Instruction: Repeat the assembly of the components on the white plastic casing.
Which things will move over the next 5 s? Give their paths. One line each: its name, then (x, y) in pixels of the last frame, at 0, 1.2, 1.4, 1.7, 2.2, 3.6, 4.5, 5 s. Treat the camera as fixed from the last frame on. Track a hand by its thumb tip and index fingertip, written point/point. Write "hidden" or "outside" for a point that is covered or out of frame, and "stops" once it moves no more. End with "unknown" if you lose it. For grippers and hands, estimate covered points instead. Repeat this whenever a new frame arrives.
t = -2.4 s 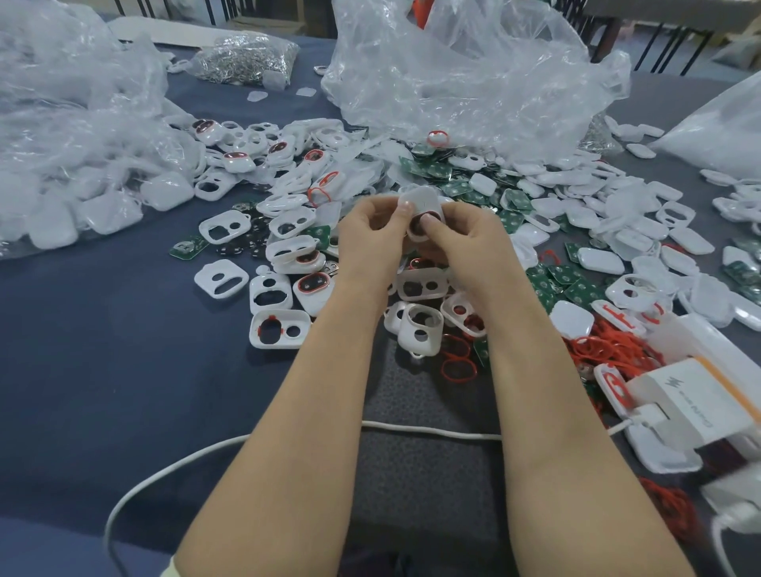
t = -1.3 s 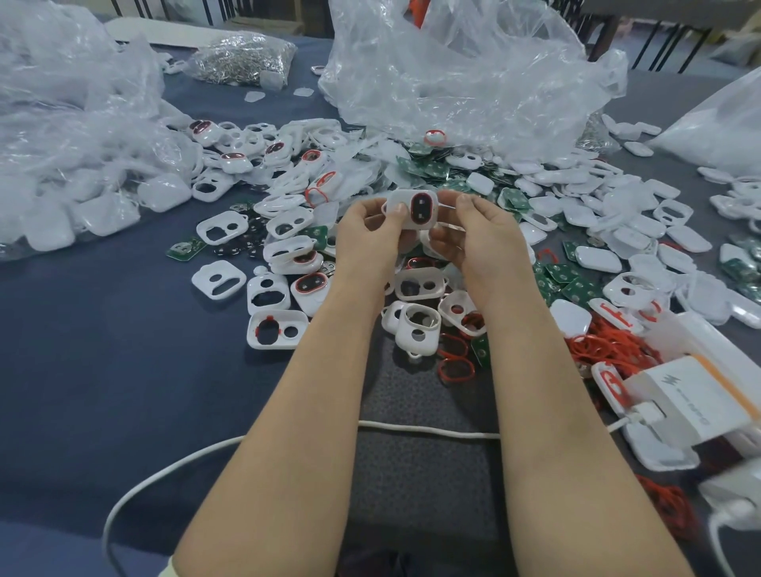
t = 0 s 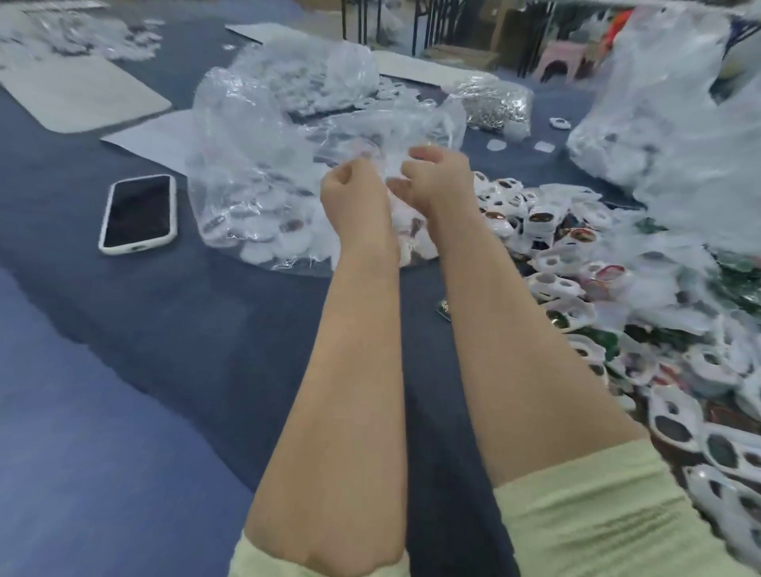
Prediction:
white plastic casing: hidden (731, 320) (736, 326) (714, 322) (714, 325) (721, 331) (760, 341) outside
red oval ring: hidden hidden hidden (703, 406) hidden outside outside outside
left hand: (361, 176)/(371, 176) (712, 308)/(724, 322) (718, 318)/(738, 332) (701, 318)/(705, 318) (709, 322)/(695, 318) (739, 327)/(749, 349) (735, 340)/(759, 346) (747, 345)/outside
right hand: (402, 173)/(400, 161) outside outside (712, 412)/(721, 399) (743, 397)/(735, 393) outside outside outside

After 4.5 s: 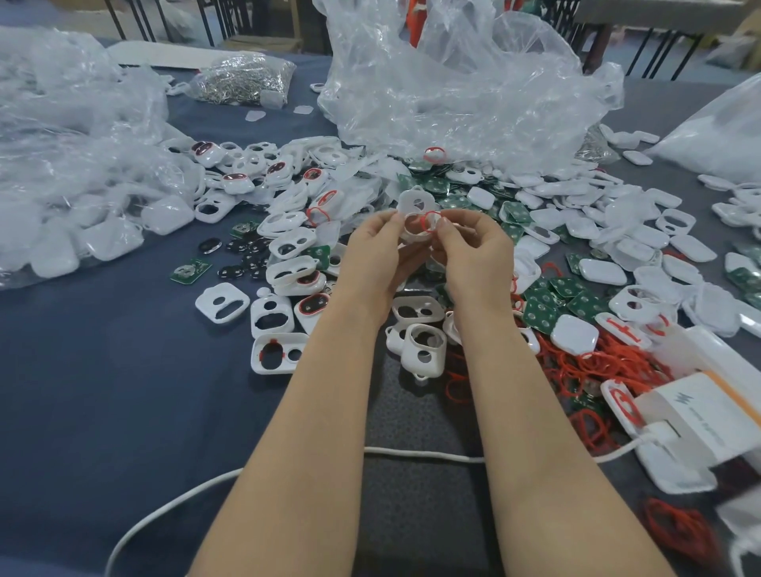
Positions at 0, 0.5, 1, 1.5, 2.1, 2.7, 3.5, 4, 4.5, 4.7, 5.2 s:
left hand: (403, 219)/(418, 218) (410, 220)/(424, 220) (428, 219)/(435, 222) (433, 225)/(437, 225) (413, 221)/(420, 219) (416, 225)/(427, 226) (413, 226)/(425, 228) (426, 226)/(435, 232) (416, 229)/(431, 233) (414, 229)/(430, 232) (412, 219)/(425, 224)

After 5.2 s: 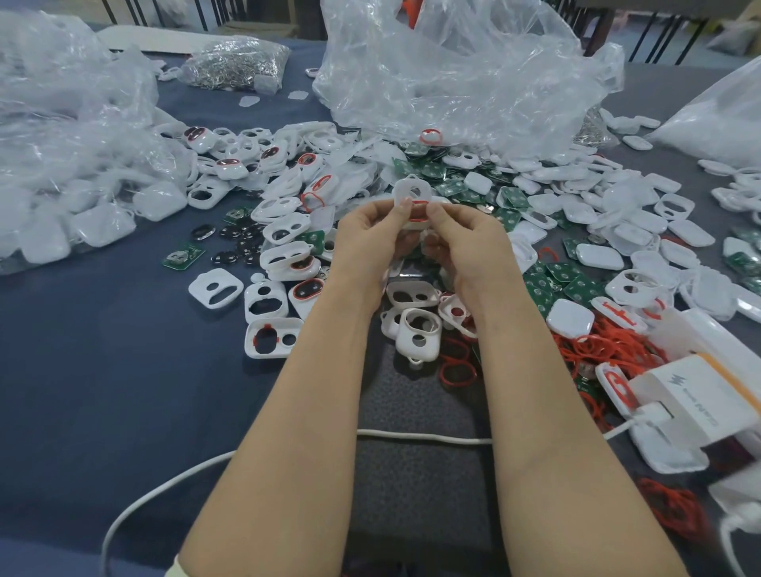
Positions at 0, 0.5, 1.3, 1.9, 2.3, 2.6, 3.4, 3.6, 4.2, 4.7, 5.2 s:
white plastic casing: (413, 201) (412, 203) (408, 205) (432, 204) (423, 200) (422, 201) (419, 203) (421, 204) (422, 203) (413, 202) (420, 198)
red oval ring: (417, 211) (415, 214) (433, 221) (442, 218) (433, 211) (428, 214) (424, 214) (425, 215) (431, 215) (419, 212) (424, 210)
left hand: (408, 203)/(421, 208) (403, 207)/(418, 215) (399, 200)/(407, 209) (438, 214)/(428, 217) (425, 207)/(428, 211) (411, 204)/(427, 211) (408, 209)/(425, 211) (410, 208)/(427, 212) (423, 210)/(431, 214) (407, 209)/(422, 212) (414, 206)/(425, 207)
right hand: (428, 207)/(418, 208) (425, 210)/(418, 213) (435, 214)/(430, 228) (443, 212)/(438, 222) (441, 205)/(438, 214) (446, 210)/(441, 207) (437, 206)/(432, 202) (436, 206)/(431, 205) (445, 212)/(437, 212) (432, 207)/(426, 212) (435, 206)/(435, 206)

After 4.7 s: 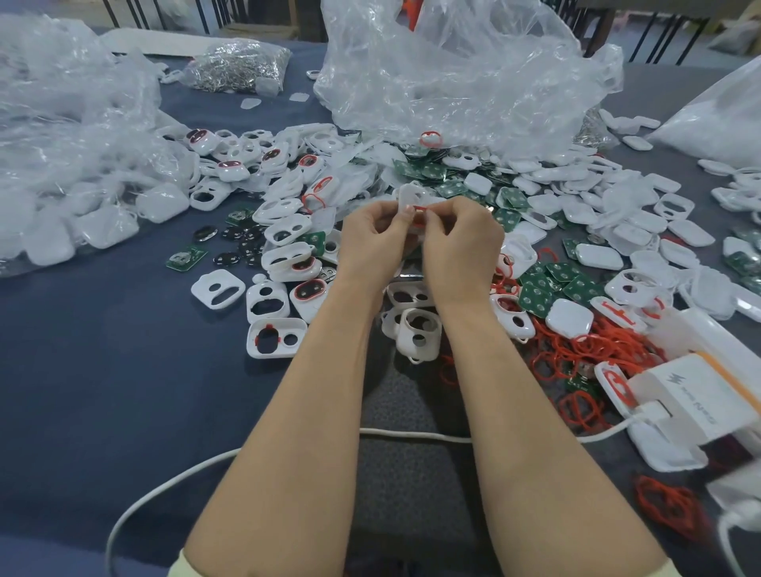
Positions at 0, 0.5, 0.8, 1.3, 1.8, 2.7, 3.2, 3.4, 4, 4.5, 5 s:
white plastic casing: (413, 203) (419, 199) (417, 202) (420, 203) (418, 207) (423, 207) (414, 204) (418, 195) (418, 197) (356, 187) (154, 202)
red oval ring: (419, 213) (424, 211) (421, 213) (425, 215) (422, 219) (420, 214) (419, 211) (420, 205) (418, 209) (325, 205) (225, 201)
left hand: (407, 210)/(422, 213) (414, 207)/(425, 209) (402, 203)/(419, 208) (407, 204)/(424, 210) (405, 204)/(422, 212) (429, 212)/(425, 217) (409, 210)/(422, 214) (406, 203)/(420, 203) (399, 200)/(415, 203) (359, 178)/(347, 168) (148, 201)/(155, 199)
right hand: (431, 208)/(426, 213) (434, 207)/(434, 207) (436, 203)/(435, 207) (437, 202)/(436, 205) (434, 206)/(430, 210) (440, 211)/(436, 219) (428, 210)/(430, 219) (428, 202)/(423, 204) (419, 205)/(418, 202) (374, 175)/(361, 180) (233, 245)/(223, 240)

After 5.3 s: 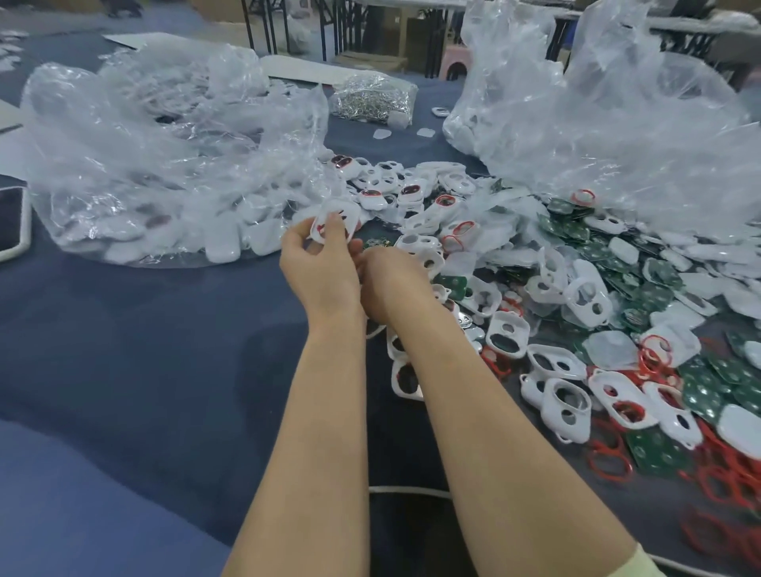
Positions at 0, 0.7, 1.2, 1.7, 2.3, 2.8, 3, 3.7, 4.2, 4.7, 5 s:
white plastic casing: (335, 224) (524, 244) (551, 268) (542, 267) (547, 270) (545, 273) (546, 271) (566, 269) (572, 260) (509, 255) (452, 243)
red oval ring: (333, 225) hidden hidden hidden hidden hidden hidden hidden (575, 249) hidden hidden
black oval insert: hidden (583, 236) (551, 263) (545, 260) (543, 264) (542, 268) (541, 269) (571, 245) (575, 249) (507, 248) (448, 234)
white plastic casing: (566, 410) (566, 410) (566, 410) (566, 410) (566, 410) (566, 410) (566, 410) hidden hidden hidden (544, 412)
left hand: (332, 216)/(328, 218) (519, 254)/(532, 211) (541, 275)/(560, 260) (539, 263)/(539, 261) (548, 253)/(544, 267) (543, 263)/(540, 268) (532, 277)/(539, 268) (537, 275)/(564, 249) (524, 250)/(538, 238) (503, 252)/(511, 244) (446, 238)/(448, 230)
right hand: (369, 282)/(360, 277) (583, 228)/(584, 228) (564, 264)/(557, 250) (558, 263)/(552, 252) (553, 263)/(564, 259) (551, 267)/(551, 262) (554, 265)/(558, 262) (578, 254)/(581, 251) (585, 257)/(596, 246) (574, 269)/(569, 238) (532, 370)/(542, 376)

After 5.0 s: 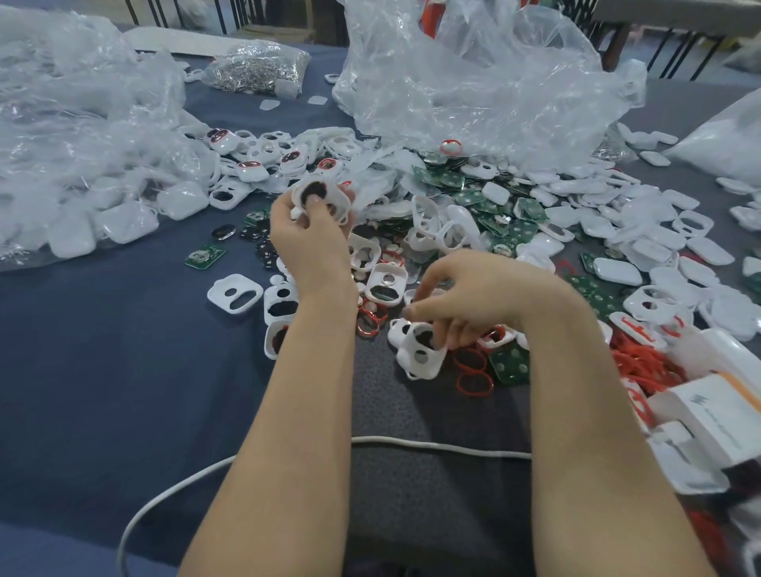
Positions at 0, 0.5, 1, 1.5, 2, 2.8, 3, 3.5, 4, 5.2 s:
white plastic casing: (320, 201) (345, 199) (377, 203) (399, 216) (405, 225) (419, 218) (421, 215) (421, 221) (384, 208) (375, 206)
black oval insert: (314, 193) (339, 190) (374, 196) (397, 205) (406, 216) (419, 206) (421, 203) (422, 209) (379, 200) (370, 198)
small round red-rimmed button: hidden hidden (414, 221) (434, 232) (428, 221) (421, 231) (423, 228) (423, 234) hidden hidden
white plastic casing: (424, 350) (431, 321) (440, 321) (440, 321) (440, 321) (440, 321) (440, 321) (440, 321) (440, 321) hidden
left hand: (313, 197)/(312, 187) (340, 196)/(332, 187) (371, 199)/(362, 190) (395, 209)/(389, 206) (407, 217)/(404, 213) (418, 211)/(417, 204) (420, 207)/(420, 201) (423, 212)/(423, 204) (381, 208)/(374, 202) (372, 204)/(367, 197)
right hand: (407, 313)/(421, 318) (399, 259)/(382, 248) (420, 216)/(414, 215) (431, 215)/(434, 208) (433, 226)/(420, 217) (430, 218)/(434, 209) (430, 218)/(422, 206) (429, 221)/(422, 206) (448, 230)/(441, 223) (422, 285)/(424, 283)

